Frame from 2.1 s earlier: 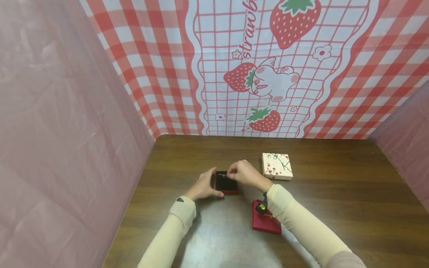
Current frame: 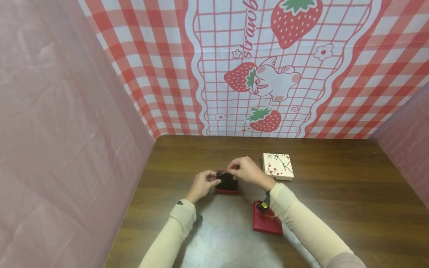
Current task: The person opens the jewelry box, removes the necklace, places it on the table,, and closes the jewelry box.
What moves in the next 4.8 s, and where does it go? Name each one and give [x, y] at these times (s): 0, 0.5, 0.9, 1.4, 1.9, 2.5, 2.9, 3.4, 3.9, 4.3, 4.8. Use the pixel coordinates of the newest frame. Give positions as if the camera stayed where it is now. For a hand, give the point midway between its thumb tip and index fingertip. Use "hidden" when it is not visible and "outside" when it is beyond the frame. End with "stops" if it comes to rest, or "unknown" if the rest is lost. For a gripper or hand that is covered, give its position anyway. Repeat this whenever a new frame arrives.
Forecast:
right hand: [232, 171] [232, 170] [233, 169] [232, 168] [232, 168] [230, 172] [229, 172] [235, 174] [238, 178] [233, 179] [229, 170]

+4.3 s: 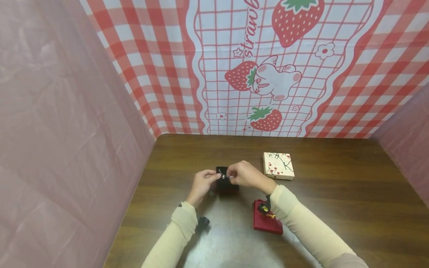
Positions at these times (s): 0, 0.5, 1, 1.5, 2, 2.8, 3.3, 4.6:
black foam insert: [227, 178] [231, 185] [236, 189] [235, 182] [226, 173] [224, 172] [222, 172] [207, 178]
silver pendant necklace: [223, 176] [225, 173] [229, 170] [238, 168] [234, 158] [235, 156] [236, 154] [245, 153]
left hand: [224, 174] [228, 179] [234, 183] [230, 177] [221, 170] [219, 169] [216, 170] [205, 172]
right hand: [234, 178] [230, 170] [230, 163] [236, 153] [240, 149] [241, 147] [245, 146] [257, 132]

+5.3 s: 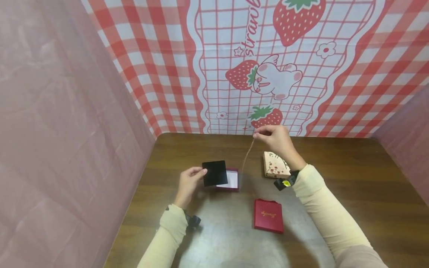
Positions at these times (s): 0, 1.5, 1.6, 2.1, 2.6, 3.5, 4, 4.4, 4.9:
silver pendant necklace: [247, 153] [249, 157] [247, 162] [240, 141] [240, 151] [244, 159] [242, 162] [241, 165] [242, 168]
right hand: [258, 134] [256, 142] [255, 139] [253, 140] [250, 166] [250, 182] [249, 187] [249, 189] [248, 193]

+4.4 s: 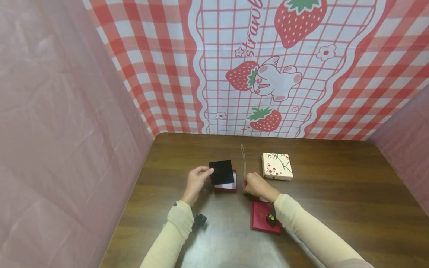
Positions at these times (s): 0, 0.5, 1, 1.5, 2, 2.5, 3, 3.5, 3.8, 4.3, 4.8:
right hand: [248, 190] [247, 194] [246, 191] [245, 189] [244, 186] [242, 183] [242, 178] [241, 174] [239, 175] [237, 177] [235, 177]

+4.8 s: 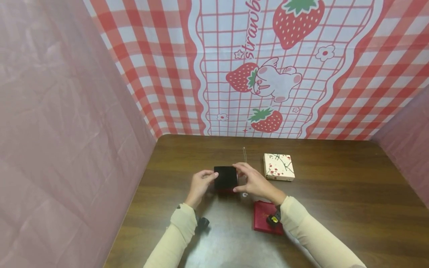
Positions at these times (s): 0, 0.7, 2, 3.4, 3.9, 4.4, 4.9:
left hand: [221, 173] [221, 172] [223, 174] [223, 176] [226, 177] [228, 180] [228, 180]

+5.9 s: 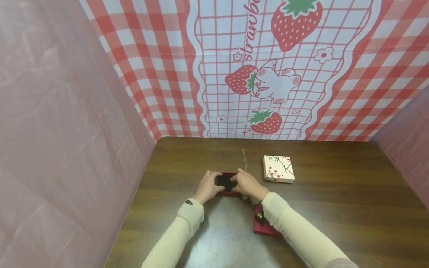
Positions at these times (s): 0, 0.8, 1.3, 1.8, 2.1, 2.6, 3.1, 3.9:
right hand: [235, 185] [236, 183] [241, 181] [252, 182] [259, 184] [267, 194] [272, 213] [273, 219]

